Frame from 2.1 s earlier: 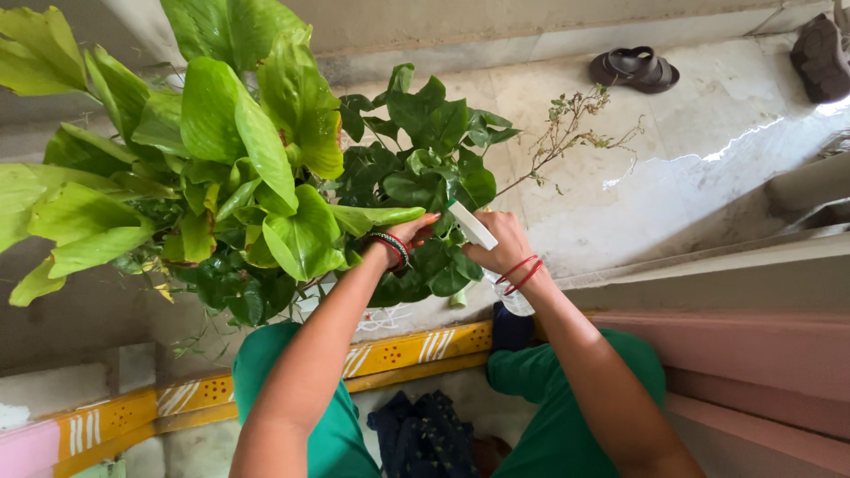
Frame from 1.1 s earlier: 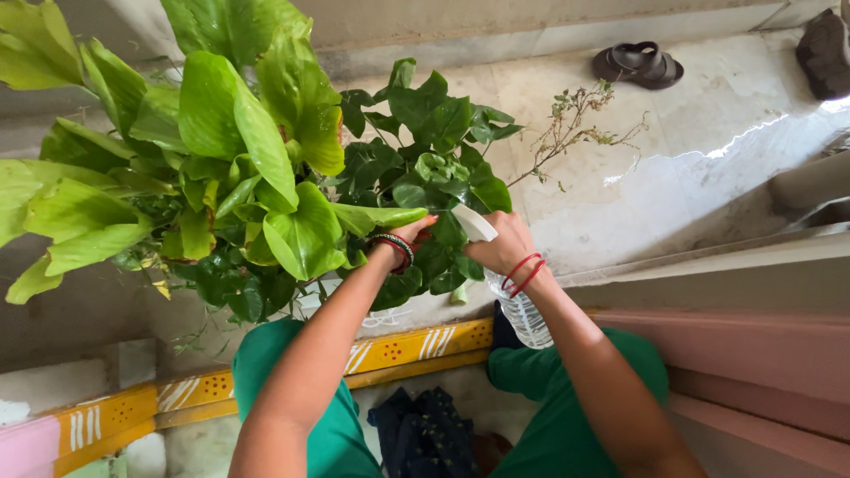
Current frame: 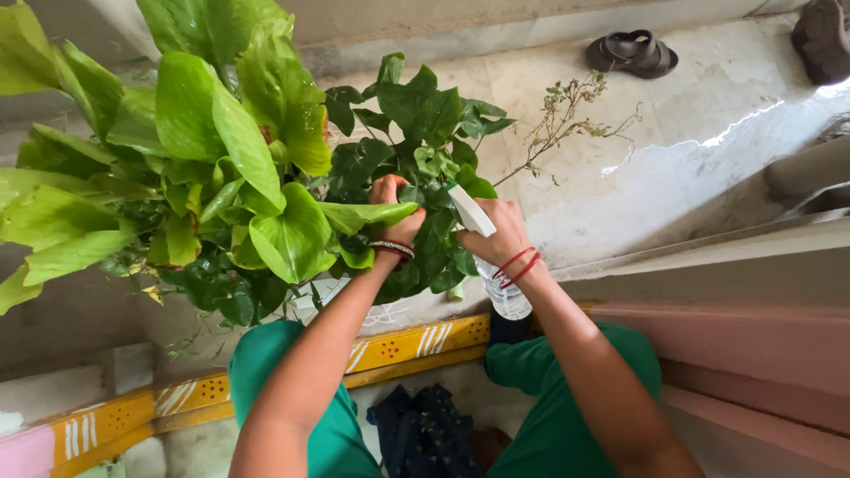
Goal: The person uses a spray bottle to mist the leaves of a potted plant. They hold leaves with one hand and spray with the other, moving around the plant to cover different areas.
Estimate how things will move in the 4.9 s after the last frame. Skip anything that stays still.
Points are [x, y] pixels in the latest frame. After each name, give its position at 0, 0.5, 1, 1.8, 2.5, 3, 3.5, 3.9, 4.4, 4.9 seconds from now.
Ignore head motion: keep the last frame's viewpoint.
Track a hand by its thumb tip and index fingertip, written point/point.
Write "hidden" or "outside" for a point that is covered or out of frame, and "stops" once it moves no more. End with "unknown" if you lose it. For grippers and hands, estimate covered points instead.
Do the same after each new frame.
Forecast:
clear spray bottle with white trigger head: [494, 260] [495, 258] [493, 260] [513, 264] [500, 272] [483, 320] [476, 326] [486, 324] [497, 354] [455, 369]
left hand: [418, 205]/[403, 184] [411, 184]/[398, 178] [419, 198]/[408, 175] [455, 207]/[422, 206] [437, 212]/[418, 192] [406, 269]/[377, 207] [401, 237]/[389, 234] [387, 226]/[392, 225] [383, 261]/[382, 255] [317, 289]/[315, 289]
right hand: [461, 232]/[467, 221] [466, 229]/[471, 221] [457, 220]/[460, 209] [483, 225]/[486, 216] [464, 252]/[466, 235] [442, 314]/[436, 296] [442, 305]/[441, 287] [450, 289]/[452, 270] [456, 316]/[461, 303] [397, 334]/[398, 318]

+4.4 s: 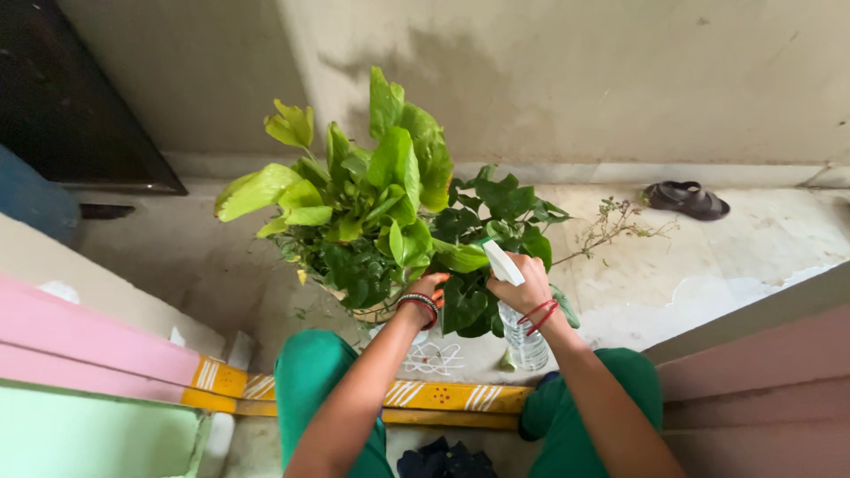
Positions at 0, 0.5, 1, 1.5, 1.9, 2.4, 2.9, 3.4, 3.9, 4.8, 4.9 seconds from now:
clear spray bottle with white trigger head: [515, 309] [487, 318] [470, 325] [438, 336] [431, 313] [438, 323] [431, 298] [454, 290] [448, 290] [438, 282] [438, 283]
left hand: [445, 274]/[444, 274] [404, 269]/[400, 275] [415, 270]/[410, 270] [394, 256]/[400, 258] [368, 269]/[389, 270] [378, 258]/[394, 258] [376, 230]/[377, 225] [430, 261]/[420, 246] [430, 280]/[424, 253] [407, 246]/[359, 233] [410, 251]/[374, 241]
right hand: [492, 280]/[496, 273] [454, 286]/[456, 278] [449, 299]/[450, 288] [423, 320]/[419, 308] [408, 302]/[416, 295] [406, 296]/[414, 290] [418, 281]/[415, 267] [423, 261]/[428, 253] [418, 253]/[420, 248] [413, 260]/[414, 251] [414, 262]/[412, 250]

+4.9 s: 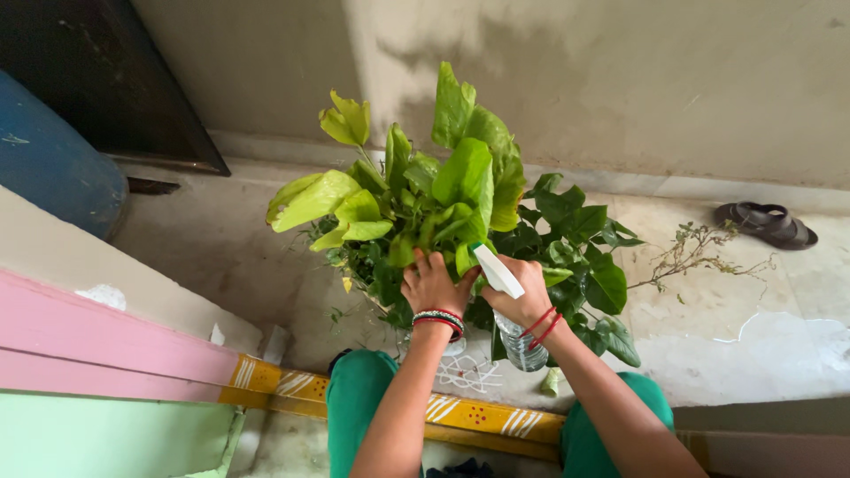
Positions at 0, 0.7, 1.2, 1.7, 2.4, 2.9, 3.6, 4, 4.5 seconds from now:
clear spray bottle with white trigger head: [514, 315] [509, 321] [511, 318] [518, 298] [547, 308] [541, 305] [515, 308] [505, 318] [502, 316]
left hand: [478, 271]/[437, 256] [473, 282]/[453, 262] [476, 288]/[451, 261] [486, 287]/[481, 246] [519, 297]/[518, 263] [506, 287]/[507, 259] [468, 294]/[438, 266] [480, 304]/[469, 274] [475, 300]/[463, 273]
right hand: [488, 288]/[486, 275] [474, 288]/[479, 282] [480, 286]/[484, 276] [497, 272]/[500, 262] [518, 268]/[522, 263] [514, 270]/[514, 259] [491, 285]/[492, 275] [477, 300]/[468, 287] [473, 298]/[463, 287]

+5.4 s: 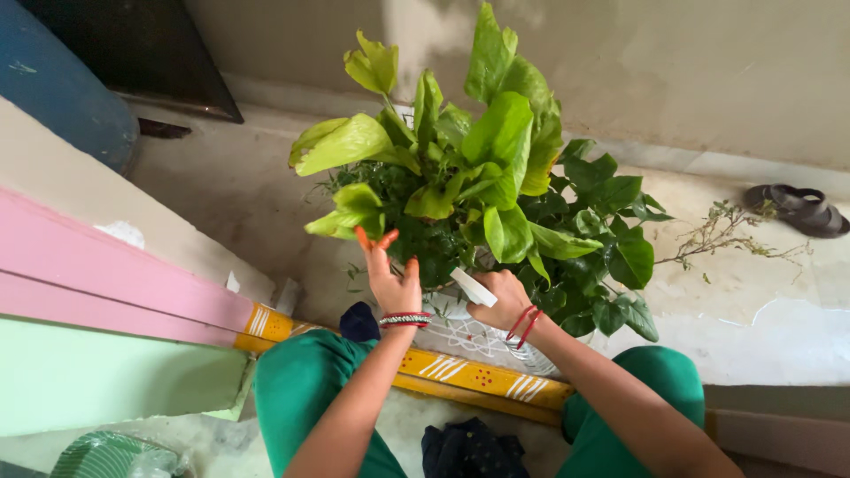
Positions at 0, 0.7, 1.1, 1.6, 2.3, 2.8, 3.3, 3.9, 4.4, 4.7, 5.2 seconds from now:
clear spray bottle with white trigger head: [505, 316] [493, 309] [491, 309] [478, 290] [495, 295] [507, 305] [515, 321] [522, 314] [514, 300] [530, 305] [537, 302]
left hand: [413, 259]/[397, 234] [429, 273]/[427, 266] [418, 265]/[414, 256] [416, 258]/[420, 254] [430, 258]/[423, 253] [428, 261]/[412, 254] [433, 261]/[410, 256] [442, 261]/[420, 252] [456, 253]/[443, 241] [486, 249]/[486, 238] [489, 254]/[485, 244]
right hand: [472, 299]/[468, 292] [464, 296]/[461, 286] [456, 291]/[454, 278] [449, 272]/[449, 248] [458, 265]/[458, 252] [474, 277]/[467, 252] [483, 295]/[482, 286] [489, 287]/[485, 270] [493, 278]/[496, 267] [503, 275]/[510, 265] [506, 273]/[513, 262]

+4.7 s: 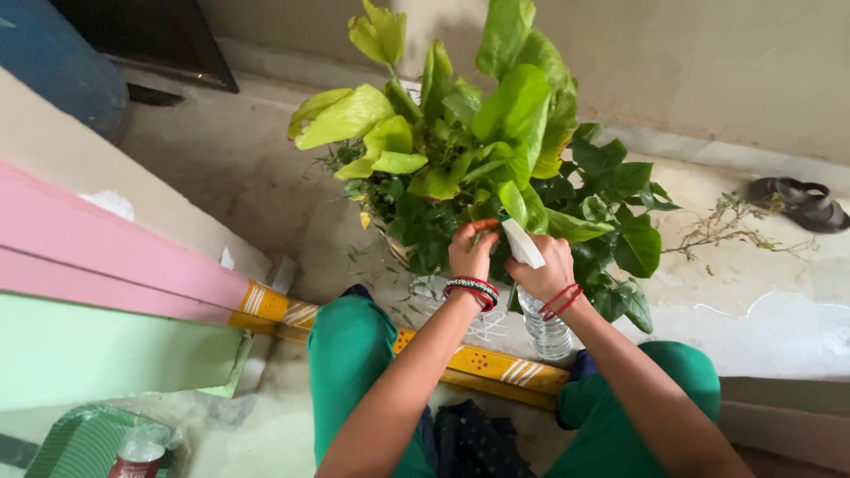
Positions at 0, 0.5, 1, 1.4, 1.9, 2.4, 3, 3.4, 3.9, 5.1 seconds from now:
clear spray bottle with white trigger head: [537, 293] [544, 290] [564, 279] [572, 296] [582, 291] [589, 270] [616, 249] [613, 245] stops
left hand: [493, 235]/[493, 224] [495, 240]/[492, 230] [502, 238]/[490, 220] [524, 247]/[509, 224] [520, 245]/[512, 225] [528, 232]/[523, 215] [566, 191]/[553, 171] [548, 177]/[522, 169] [525, 175]/[538, 178] [546, 217]/[535, 197]
right hand: [510, 261]/[517, 252] [513, 260]/[521, 249] [548, 248]/[550, 237] [542, 264]/[548, 255] [552, 258]/[560, 250] [571, 242]/[575, 230] [598, 213]/[603, 204] [592, 216]/[597, 204] stops

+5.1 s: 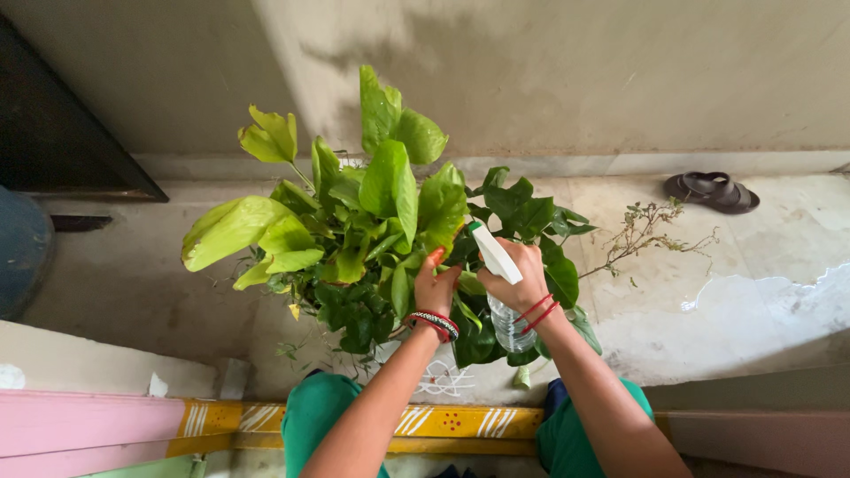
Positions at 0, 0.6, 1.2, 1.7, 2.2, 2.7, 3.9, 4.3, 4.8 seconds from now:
clear spray bottle with white trigger head: [505, 292] [500, 289] [507, 302] [504, 300] [502, 302] [500, 304] [491, 309] [483, 307] [463, 331]
left hand: [458, 268]/[445, 251] [463, 273]/[434, 234] [479, 293]/[472, 257] [476, 288]/[477, 259] [477, 288]/[475, 255] [477, 290]/[475, 261] [472, 301]/[476, 271] [460, 288]/[463, 263] [362, 220]/[351, 196]
right hand: [484, 269]/[485, 256] [481, 271]/[482, 260] [477, 271]/[481, 263] [474, 267]/[481, 262] [474, 273]/[475, 265] [468, 277]/[468, 269] [463, 282]/[467, 276] [467, 291]/[465, 273] [445, 313]/[438, 295]

